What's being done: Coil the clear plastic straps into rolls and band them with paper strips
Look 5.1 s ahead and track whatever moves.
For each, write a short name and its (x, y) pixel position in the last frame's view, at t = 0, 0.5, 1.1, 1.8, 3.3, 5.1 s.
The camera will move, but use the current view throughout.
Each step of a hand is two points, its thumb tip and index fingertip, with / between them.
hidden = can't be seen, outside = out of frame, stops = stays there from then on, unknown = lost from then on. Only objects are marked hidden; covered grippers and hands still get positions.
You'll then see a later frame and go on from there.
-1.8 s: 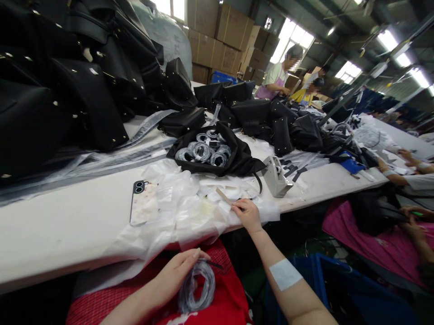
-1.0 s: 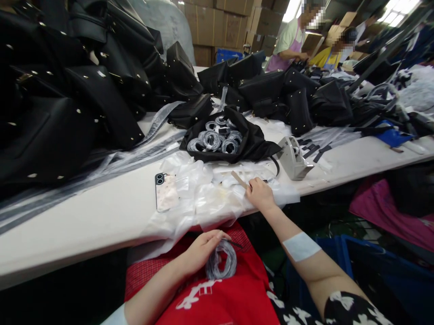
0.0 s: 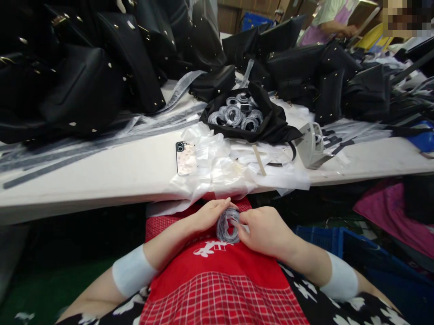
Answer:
clear plastic-wrapped strap: (229, 226) (232, 232) (233, 232) (237, 234) (234, 232) hidden
white paper strip: (241, 227) (239, 216) (239, 213) (239, 217) (236, 221) hidden
left hand: (235, 200)/(240, 213) (241, 216)/(236, 222) (237, 217)/(234, 223) (240, 223)/(236, 212) (240, 231)/(239, 224) unknown
right hand: (237, 224)/(243, 229) (240, 209)/(243, 215) (239, 208)/(235, 210) (239, 219)/(237, 216) (240, 214)/(236, 216) (317, 168)/(314, 173)

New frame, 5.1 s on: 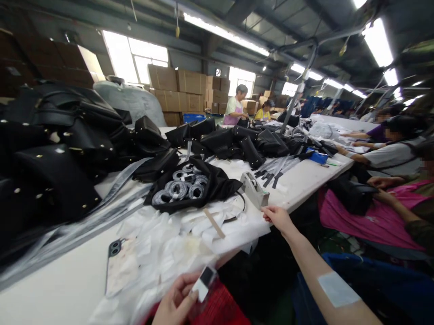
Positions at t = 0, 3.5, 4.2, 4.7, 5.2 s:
clear plastic-wrapped strap: hidden (209, 200) (246, 311) outside outside

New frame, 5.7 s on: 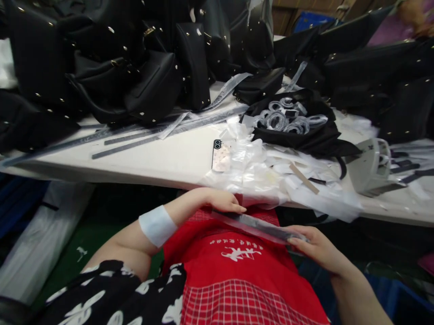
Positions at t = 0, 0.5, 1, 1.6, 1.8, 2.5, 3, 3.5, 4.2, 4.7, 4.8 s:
clear plastic-wrapped strap: (261, 227) (266, 228) (272, 238) (269, 233) (271, 229) (283, 211) (298, 204) (300, 205) (296, 213) (291, 204) (298, 213)
left hand: (248, 213)/(236, 221) (251, 223)/(239, 231) (264, 225)/(254, 230) (253, 223)/(237, 226) (252, 220)/(243, 224) (262, 198)/(254, 210) (282, 196)/(274, 204) (316, 200)/(321, 219) (307, 198)/(313, 222) (295, 211)/(279, 214) (301, 211)/(279, 225)
right hand: (287, 240)/(276, 234) (289, 237)/(282, 236) (278, 235)/(273, 241) (285, 236)/(286, 246) (288, 234)/(291, 243) (301, 237)/(294, 224) (367, 236)/(333, 249) (286, 225)/(276, 227) (290, 222)/(282, 215) (356, 229)/(330, 245) (332, 221)/(319, 224)

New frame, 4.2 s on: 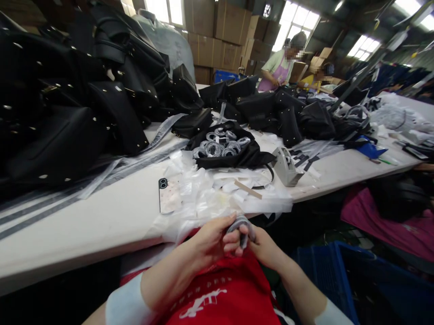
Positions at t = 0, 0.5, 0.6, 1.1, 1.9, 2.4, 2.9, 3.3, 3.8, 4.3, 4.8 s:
clear plastic-wrapped strap: (240, 228) (236, 222) (244, 227) (224, 217) (238, 234) (215, 222) (221, 199) (236, 219) (233, 233) (235, 235) (231, 229)
left hand: (239, 213)/(248, 232) (239, 227)/(230, 235) (242, 225)/(231, 247) (217, 198)/(229, 213) (241, 219)/(232, 245) (218, 199)/(223, 217) (218, 185)/(223, 189) (248, 233)/(240, 230) (235, 212)/(235, 240) (227, 208)/(233, 220) (231, 211)/(231, 218)
right hand: (240, 238)/(235, 234) (277, 223)/(271, 244) (267, 222)/(263, 227) (247, 233)/(242, 238) (254, 240)/(251, 244) (252, 233)/(250, 236) (232, 252)/(227, 263) (254, 232)/(253, 243) (248, 227)/(244, 236) (238, 232)/(230, 230) (235, 238)/(231, 229)

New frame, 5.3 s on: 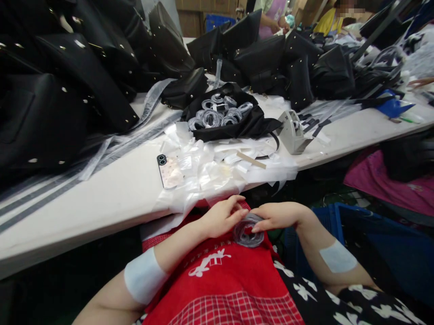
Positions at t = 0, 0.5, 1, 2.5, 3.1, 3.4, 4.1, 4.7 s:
clear plastic-wrapped strap: (249, 230) (236, 229) (232, 231) (231, 225) (231, 222) (230, 225) (227, 229) (225, 230)
white paper strip: hidden hidden hidden hidden hidden (260, 160) (240, 225) (236, 218)
left hand: (247, 212)/(248, 203) (236, 216)/(242, 217) (235, 214)/(237, 223) (233, 207)/(236, 216) (233, 204)/(236, 213) (232, 205)/(235, 213) (227, 208)/(234, 215) (225, 209)/(230, 216)
right hand: (256, 231)/(251, 228) (238, 229)/(233, 230) (255, 163)/(253, 162) (253, 168)/(254, 169) (256, 165)/(255, 165) (262, 159)/(260, 159) (242, 224)/(253, 230) (232, 222)/(238, 223)

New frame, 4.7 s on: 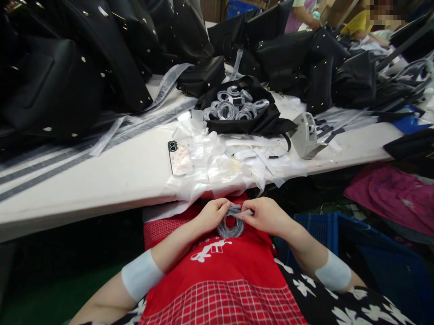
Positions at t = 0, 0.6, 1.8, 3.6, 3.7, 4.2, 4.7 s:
clear plastic-wrapped strap: (231, 223) (240, 225) (239, 227) (254, 200) (251, 194) (241, 192) (240, 192)
white paper strip: (243, 213) (246, 210) (241, 213) (252, 202) (250, 196) (243, 193) (240, 193)
left hand: (232, 203)/(236, 210) (248, 216)/(246, 220) (244, 215)/(239, 211) (257, 201)/(253, 198) (257, 198)/(251, 193) (246, 195)/(242, 189) (244, 196)/(240, 189)
right hand: (239, 216)/(243, 218) (239, 201)/(239, 211) (240, 214)/(242, 213) (316, 153)/(313, 157) (303, 160)/(298, 164) (252, 194)/(244, 189) (248, 198)/(253, 176)

